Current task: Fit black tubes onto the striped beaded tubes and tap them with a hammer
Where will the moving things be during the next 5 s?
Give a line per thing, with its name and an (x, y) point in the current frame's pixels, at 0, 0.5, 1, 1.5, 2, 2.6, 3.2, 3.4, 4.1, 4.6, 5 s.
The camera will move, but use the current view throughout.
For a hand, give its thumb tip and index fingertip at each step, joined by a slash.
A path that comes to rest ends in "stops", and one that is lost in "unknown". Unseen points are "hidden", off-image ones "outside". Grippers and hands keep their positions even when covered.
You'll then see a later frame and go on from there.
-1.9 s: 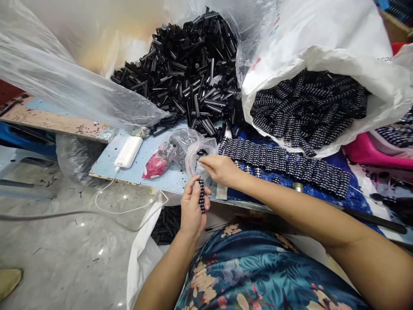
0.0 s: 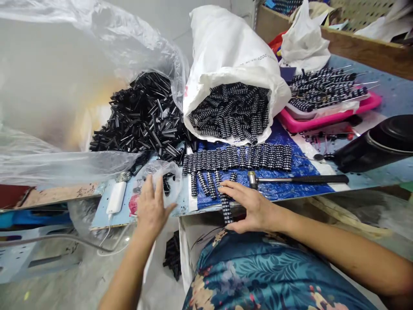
small hammer with black handle: (294, 180) (294, 180) (294, 180) (294, 180) (294, 180) (294, 180) (294, 180) (294, 180) (294, 180) (288, 180) (214, 183)
clear zip bag of small black parts: (157, 181) (197, 152) (262, 104) (375, 21) (299, 69) stops
striped beaded tube: (226, 208) (257, 202) (285, 197) (299, 198) (237, 210) (193, 198) (200, 214) (214, 205) (203, 209) (173, 194) (177, 196)
plain black tube: hidden hidden hidden hidden (152, 177) (188, 193) (188, 196) (197, 210) (200, 206) (175, 191) (178, 193)
right hand: (228, 228)/(219, 189) (261, 226)/(245, 185) (299, 224)/(270, 183) (317, 214)/(283, 181) (246, 222)/(228, 197) (200, 216)/(193, 183) (203, 242)/(194, 197) (216, 226)/(211, 190) (206, 225)/(197, 198) (283, 187)/(284, 179) (212, 187)/(211, 185)

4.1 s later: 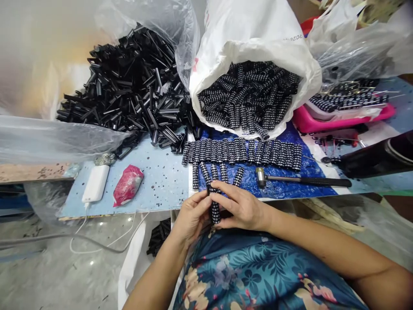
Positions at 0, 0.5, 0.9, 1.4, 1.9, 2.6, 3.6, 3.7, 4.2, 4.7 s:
small hammer with black handle: (301, 181) (296, 179) (225, 177) (196, 188) (283, 181) stops
striped beaded tube: (216, 207) (172, 185) (174, 187) (178, 183) hidden hidden hidden hidden hidden hidden
plain black tube: (210, 203) (174, 182) (176, 184) (179, 180) hidden hidden hidden hidden hidden hidden
striped beaded tube: (238, 177) (238, 177) (238, 177) (238, 177) (238, 177) (235, 178) (213, 190) (215, 192) (215, 195) (212, 191)
plain black tube: hidden hidden hidden hidden hidden (168, 136) (207, 181) (210, 189) (211, 190) (207, 187)
left hand: (216, 197)/(216, 190) (180, 186)/(176, 181) (184, 183)/(177, 185) (186, 185)/(176, 183) (156, 239)/(153, 230) (170, 136)/(165, 142) (210, 182)/(211, 181) (211, 183)/(214, 183) (211, 186)/(208, 185) (210, 182)/(208, 181)
right hand: (216, 224)/(212, 194) (294, 186)/(295, 178) (224, 182)/(222, 179) (189, 191)/(190, 187) (277, 185)/(275, 180) (232, 190)/(233, 169) (217, 203)/(210, 176) (218, 206)/(210, 176) (223, 208)/(219, 176) (213, 214)/(212, 177)

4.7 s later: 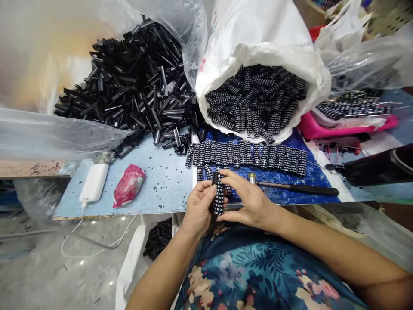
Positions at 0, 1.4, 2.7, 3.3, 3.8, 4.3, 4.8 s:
small hammer with black handle: (290, 188) (208, 176) (284, 183) (284, 183) (284, 183) (284, 183) (240, 176)
striped beaded tube: (219, 195) (181, 185) hidden hidden hidden hidden hidden
plain black tube: (215, 191) (184, 181) hidden hidden hidden hidden hidden
striped beaded tube: hidden hidden (227, 181) (229, 183) (214, 194) (212, 194) (183, 185)
plain black tube: hidden hidden (174, 136) (184, 173) (209, 188) (211, 182) (184, 180)
left hand: (219, 186)/(214, 184) (189, 186)/(181, 187) (181, 140)/(176, 143) (179, 175)/(177, 173) (206, 178)/(214, 182) (209, 184)/(208, 181) (189, 183)/(183, 184)
right hand: (220, 219)/(221, 181) (195, 179)/(200, 179) (229, 195)/(222, 167) (231, 202)/(226, 166) (216, 212)/(213, 179) (231, 209)/(230, 176) (233, 182)/(231, 180)

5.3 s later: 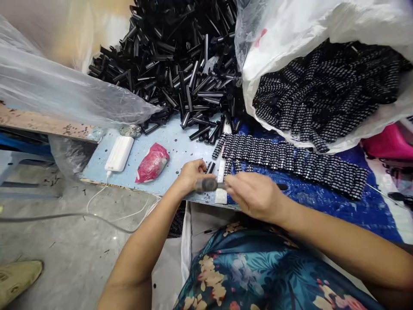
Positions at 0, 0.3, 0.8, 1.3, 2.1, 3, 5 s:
small hammer with black handle: (239, 185) (265, 202) (352, 211) (352, 211) (352, 211) (352, 211) (336, 206)
striped beaded tube: (219, 146) (219, 146) (219, 146) (216, 145) (264, 203) (258, 199) hidden
plain black tube: hidden hidden hidden (196, 129) (232, 174) (255, 183) hidden
left hand: (215, 178)/(205, 174) (206, 180)/(199, 176) (197, 165)/(194, 170) (199, 133)/(197, 135) (246, 168)/(243, 172) (260, 184)/(253, 176) (183, 218)/(186, 200)
right hand: (225, 188)/(226, 186) (255, 206)/(250, 199) (238, 177)/(248, 146) (212, 159)/(216, 131) (263, 228)/(281, 183) (259, 218)/(271, 185) (317, 202)/(317, 193)

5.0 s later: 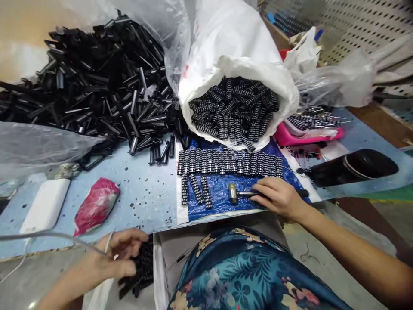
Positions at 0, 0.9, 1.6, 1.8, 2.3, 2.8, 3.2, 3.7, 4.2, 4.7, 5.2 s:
small hammer with black handle: (266, 194) (266, 193) (266, 193) (266, 193) (266, 193) (265, 195) (210, 187) (192, 208) (261, 197) (261, 200) (262, 204)
striped beaded tube: (233, 162) (233, 156) (211, 212) (211, 205) (209, 208) (154, 201) (161, 201) (163, 198) hidden hidden hidden
plain black tube: hidden (157, 146) (189, 182) (205, 199) (203, 202) (157, 196) (164, 195) (165, 193) hidden hidden hidden
striped beaded tube: (206, 192) (206, 192) (206, 192) (206, 192) (206, 192) (206, 192) (206, 192) (206, 192) (206, 192) (204, 195) (213, 197)
plain black tube: hidden hidden hidden hidden hidden hidden hidden hidden hidden (162, 148) (150, 160)
left hand: (135, 261)/(140, 237) (160, 148)/(159, 152) unknown
right hand: (254, 196)/(252, 187) (231, 172)/(235, 140) (211, 240)/(208, 192) (210, 236)/(207, 191) (208, 238)/(211, 189) (247, 198)/(245, 191) (192, 189)/(190, 185) (169, 218)/(174, 216) (244, 201)/(241, 194) (207, 209)/(199, 182) (213, 214)/(208, 179)

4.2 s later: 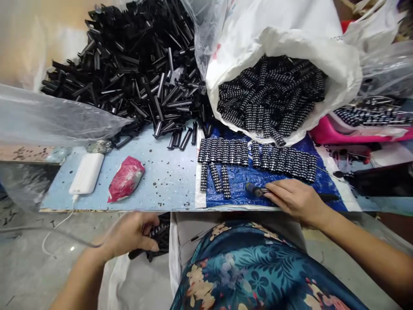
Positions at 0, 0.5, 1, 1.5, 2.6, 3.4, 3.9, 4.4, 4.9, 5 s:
small hammer with black handle: (288, 195) (293, 197) (300, 200) (300, 200) (243, 175) (262, 196) (305, 193) stops
striped beaded tube: (225, 182) (225, 183) (238, 186) (224, 195) (186, 180) (169, 203) hidden hidden hidden hidden
plain black tube: hidden (186, 132) (175, 142) (218, 187) (189, 174) (171, 199) hidden hidden hidden hidden
striped beaded tube: (216, 177) (216, 177) (216, 177) (216, 177) (216, 177) (216, 177) (216, 178) (217, 183) (221, 184) (225, 184)
plain black tube: hidden hidden hidden hidden hidden hidden hidden (174, 139) (165, 165) (185, 174)
left hand: (155, 243)/(152, 229) (184, 137)/(182, 140) (187, 147)/(181, 150) (217, 175)/(224, 174) (195, 181)/(188, 180) (172, 208)/(164, 205) (175, 151)/(173, 157) (172, 148)/(171, 149) (162, 157)/(170, 163) (184, 166)/(190, 171)
right hand: (268, 196)/(266, 188) (226, 198)/(220, 170) (235, 202)/(234, 168) (221, 215)/(229, 181) (236, 177)/(231, 173) (260, 197)/(255, 192) (218, 196)/(213, 167) (222, 201)/(207, 172) (219, 204)/(213, 166) (220, 211)/(220, 166)

